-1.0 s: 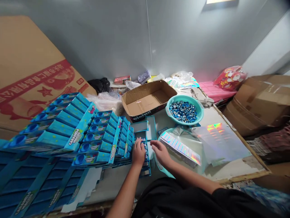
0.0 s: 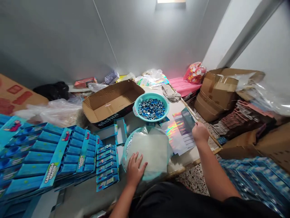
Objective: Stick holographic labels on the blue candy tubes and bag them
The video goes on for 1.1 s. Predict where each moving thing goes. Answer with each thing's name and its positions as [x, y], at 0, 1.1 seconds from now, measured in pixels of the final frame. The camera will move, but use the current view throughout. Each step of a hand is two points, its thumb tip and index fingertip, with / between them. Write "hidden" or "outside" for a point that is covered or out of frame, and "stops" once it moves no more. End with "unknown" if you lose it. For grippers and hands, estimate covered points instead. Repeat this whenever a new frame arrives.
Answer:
holographic label sheet: [188, 121] [193, 150]
clear plastic bag: [150, 151] [153, 159]
left hand: [144, 161]/[142, 154] [145, 170]/[146, 165]
right hand: [195, 125]/[193, 124] [162, 153]/[157, 148]

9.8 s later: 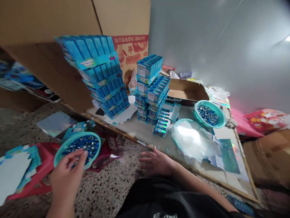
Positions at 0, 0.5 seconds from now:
clear plastic bag: [119, 159] [141, 149]
left hand: [93, 151]/[87, 153] [154, 160]/[154, 145]
right hand: [154, 146]/[141, 155] [162, 136]/[149, 145]

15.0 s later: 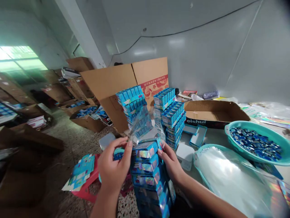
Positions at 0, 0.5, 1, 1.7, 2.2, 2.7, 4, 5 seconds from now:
tray of blue candy tubes: [150, 179] [143, 176] [129, 174] [130, 174] [131, 170] [155, 170] [213, 173] [212, 173]
clear plastic bag: [147, 155] [139, 152] [131, 150] [134, 151] [135, 149] [160, 154] [214, 164] [213, 165]
left hand: [129, 144]/[128, 141] [125, 156]/[126, 153] [119, 149]/[122, 142] [125, 149]/[128, 149] unknown
right hand: [158, 150]/[154, 140] [151, 148]/[149, 138] [142, 147]/[141, 139] [144, 148]/[145, 138] [148, 148]/[151, 137] [175, 161]/[179, 153] [225, 167]/[224, 169] [227, 206]/[221, 179]

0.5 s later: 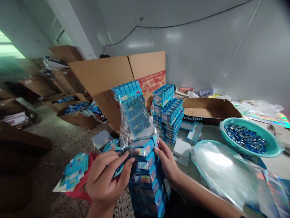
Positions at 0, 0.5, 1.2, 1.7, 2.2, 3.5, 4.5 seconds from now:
tray of blue candy tubes: [147, 177] [132, 175] [134, 175] [133, 171] [157, 168] [209, 166] [208, 167]
clear plastic bag: [142, 151] [132, 150] [136, 150] [136, 148] [161, 152] [209, 158] [209, 159]
left hand: [127, 157]/[129, 154] [120, 149]/[123, 142] [127, 149]/[131, 149] unknown
right hand: [154, 147]/[150, 136] [145, 146]/[142, 137] [147, 147]/[146, 136] [150, 146]/[152, 135] [177, 159]/[181, 150] [219, 161]/[218, 162] [221, 196]/[216, 172]

